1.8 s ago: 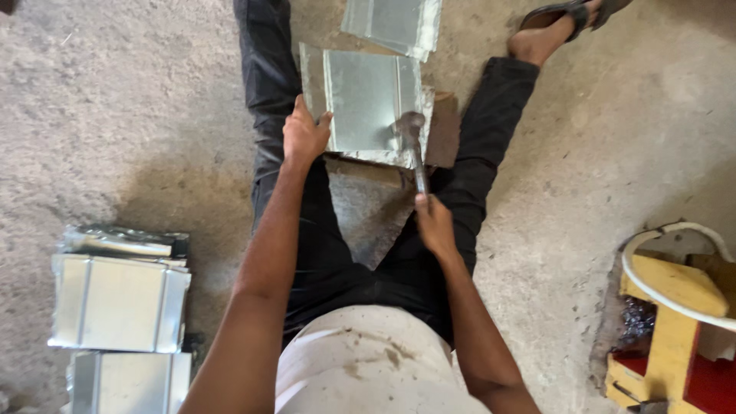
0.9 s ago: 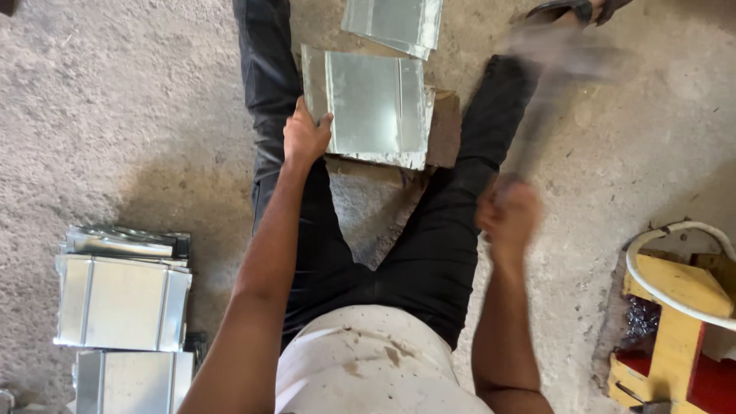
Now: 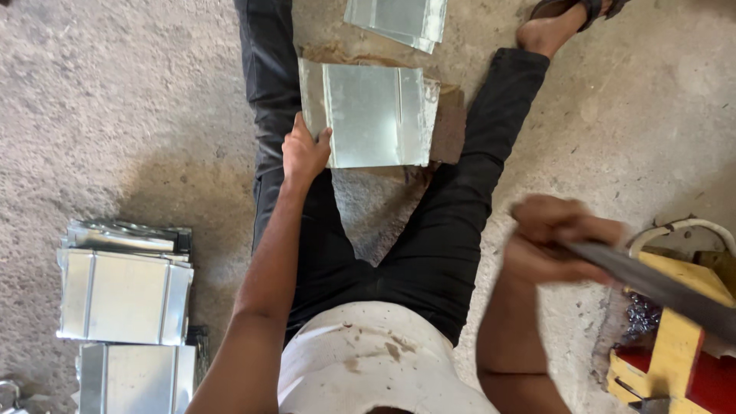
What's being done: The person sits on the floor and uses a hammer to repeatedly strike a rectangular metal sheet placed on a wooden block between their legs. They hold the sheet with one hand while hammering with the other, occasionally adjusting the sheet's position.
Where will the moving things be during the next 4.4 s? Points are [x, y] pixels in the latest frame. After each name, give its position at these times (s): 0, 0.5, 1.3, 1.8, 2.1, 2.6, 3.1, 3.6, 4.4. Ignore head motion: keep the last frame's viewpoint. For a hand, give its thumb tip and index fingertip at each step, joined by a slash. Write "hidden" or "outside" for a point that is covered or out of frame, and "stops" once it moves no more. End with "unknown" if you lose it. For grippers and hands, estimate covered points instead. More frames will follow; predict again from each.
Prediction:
ball-peen hammer: [673, 296] [682, 243] [687, 310] [648, 169] [478, 170] [698, 302] [608, 144] [430, 151] [519, 116]
rectangular metal sheet: [363, 115] [364, 113] [368, 129] [365, 134] [364, 136] [366, 137] stops
left hand: [328, 130]/[308, 117] [328, 128]/[302, 108] [330, 142]/[308, 125] [327, 148]/[307, 132] [326, 150]/[305, 138] [330, 147]/[308, 142] [330, 151]/[305, 134] [330, 148]/[305, 133] [333, 152]/[309, 139]
right hand: [599, 278]/[568, 231] [639, 246]/[594, 225] [620, 280]/[590, 242] [606, 220]/[551, 227] [458, 207]/[452, 191] [647, 299]/[606, 257] [550, 203]/[528, 212] [439, 182]/[428, 200] [514, 176]/[494, 185]

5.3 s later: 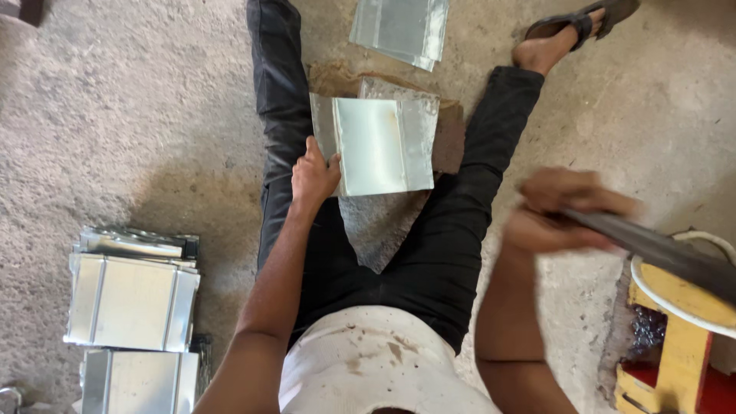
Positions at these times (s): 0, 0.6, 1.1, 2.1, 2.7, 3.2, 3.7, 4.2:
ball-peen hammer: [667, 252] [683, 233] [517, 105] [606, 164] [427, 184] [455, 193] [449, 198] [448, 199]
rectangular metal sheet: [374, 145] [374, 146] [374, 147] [368, 115] [363, 90] [424, 95] [395, 120] [395, 103]
left hand: [337, 156]/[315, 145] [339, 157]/[315, 142] [339, 159]/[317, 146] [334, 126]/[313, 117] [327, 106]/[298, 91] [365, 121]/[358, 105] [329, 110]/[337, 105] [393, 77]/[392, 55]
right hand: [600, 249]/[576, 203] [646, 240]/[612, 194] [518, 167]/[489, 178] [549, 223]/[509, 201] [432, 214]/[422, 226] [448, 210]/[436, 225] [466, 215]/[431, 223] [450, 216]/[428, 226]

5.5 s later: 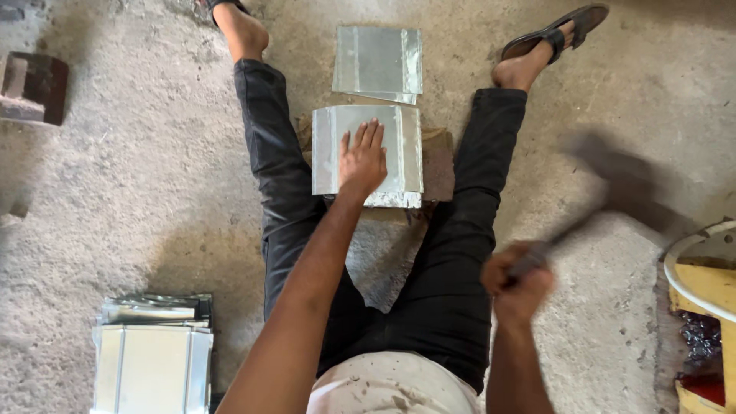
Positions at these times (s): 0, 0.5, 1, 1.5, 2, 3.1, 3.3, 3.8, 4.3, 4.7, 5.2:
ball-peen hammer: [575, 227] [433, 219] [475, 239] [634, 319] [645, 193] [443, 188] [661, 180] [454, 163] [452, 201] [670, 238] [514, 126]
rectangular metal sheet: [367, 149] [364, 154] [365, 155] [369, 160] [371, 169] [367, 168] [367, 173] stops
left hand: [383, 151]/[380, 125] [374, 139]/[371, 111] [377, 144]/[372, 116] [377, 153]/[377, 122] [376, 159]/[375, 128] [372, 163]/[370, 132] [372, 169]/[370, 138] [373, 171]/[370, 139] [378, 166]/[372, 134] stops
right hand: [547, 274]/[508, 263] [437, 245]/[434, 258] [465, 252]/[453, 239] [580, 310]/[537, 275] [594, 241]/[552, 242] [442, 215]/[439, 232] [599, 226]/[558, 239] [460, 201]/[449, 220] [452, 217]/[449, 221] [646, 253]/[590, 216] [513, 179]/[488, 197]

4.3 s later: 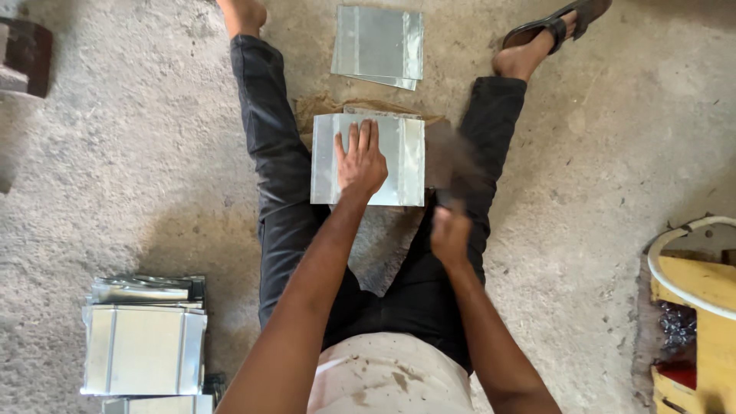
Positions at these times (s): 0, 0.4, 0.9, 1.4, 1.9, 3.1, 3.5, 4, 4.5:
ball-peen hammer: [452, 190] [670, 231] [519, 116] [440, 159] [438, 152] [427, 157] [433, 158] [468, 150] [453, 192]
rectangular metal sheet: [368, 160] [369, 159] [370, 163] [368, 168] [370, 167] [371, 155] [371, 154] [370, 142] [369, 137]
left hand: [377, 153]/[372, 120] [381, 151]/[374, 121] [381, 155]/[374, 125] [382, 156]/[375, 126] [382, 154]/[375, 124] [380, 142]/[373, 112] [380, 139]/[373, 110] [377, 133]/[371, 103] [376, 123]/[368, 93]
right hand: [452, 206]/[448, 210] [645, 245]/[592, 208] [516, 170]/[489, 187] [446, 176]/[446, 190] [436, 166]/[440, 186] [433, 178]/[437, 187] [439, 177]/[436, 195] [474, 194]/[458, 208] [448, 213]/[443, 215]

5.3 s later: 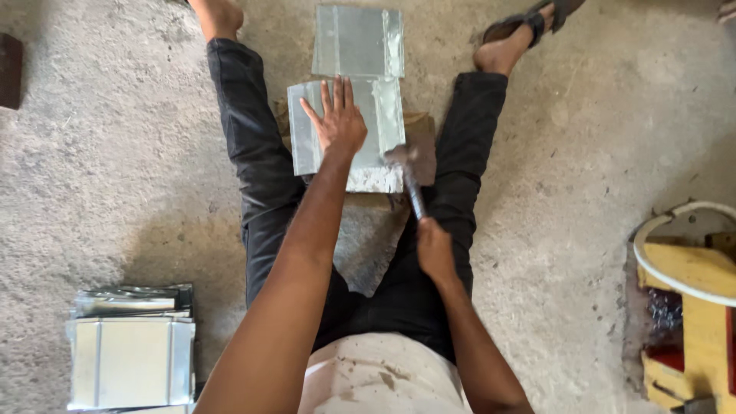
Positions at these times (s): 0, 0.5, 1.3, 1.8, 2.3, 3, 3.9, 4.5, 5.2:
ball-peen hammer: [414, 192] [442, 214] [448, 212] [447, 215] [576, 209] [647, 212] [553, 281] [576, 271] [541, 239]
rectangular metal sheet: [346, 125] [304, 128] [355, 153] [355, 152] [347, 147] [353, 140] [355, 143] [357, 146] [361, 150]
left hand: [353, 109]/[344, 79] [283, 95]/[258, 95] [362, 151]/[351, 136] [369, 134]/[362, 105] [362, 131]/[356, 104] [362, 129]/[360, 101] [366, 130]/[361, 103] [368, 139]/[365, 111] [371, 147]/[369, 117]
right hand: [426, 219]/[420, 233] [446, 227]/[431, 243] [451, 228]/[436, 243] [437, 244]/[429, 251] [543, 251]/[512, 246] [581, 258]/[552, 247] [500, 268]/[482, 239] [509, 246]/[497, 225] [500, 231]/[485, 213]

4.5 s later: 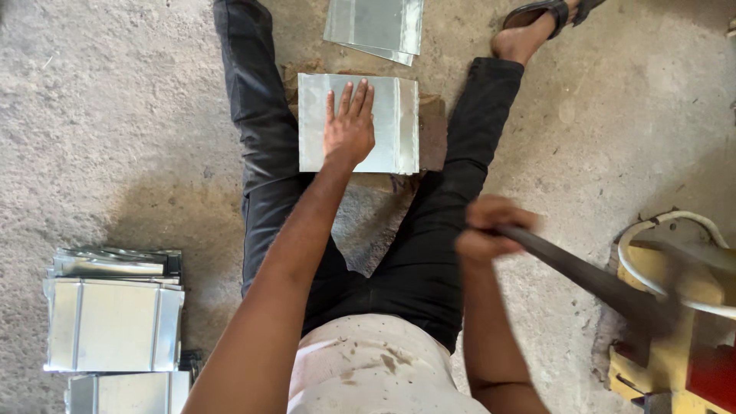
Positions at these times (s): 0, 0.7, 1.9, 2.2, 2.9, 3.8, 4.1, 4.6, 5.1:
ball-peen hammer: [575, 269] [544, 235] [655, 244] [443, 135] [478, 110] [426, 136] [436, 139] [421, 125] [498, 130]
rectangular metal sheet: [358, 124] [361, 129] [359, 140] [360, 140] [359, 141] [358, 144] [361, 143] [360, 130] [362, 126]
left hand: [369, 117]/[369, 87] [372, 126]/[373, 94] [369, 136]/[369, 105] [369, 135]/[369, 105] [368, 138]/[368, 107] [369, 136]/[368, 105] [372, 138]/[369, 106] [371, 122]/[369, 93] [370, 119]/[369, 88]
right hand: [513, 239]/[500, 218] [505, 224]/[489, 205] [592, 243]/[561, 205] [450, 166]/[439, 189] [481, 160]/[463, 181] [434, 155]/[427, 166] [426, 165]/[421, 172] [432, 155]/[426, 180] [482, 177]/[462, 193]

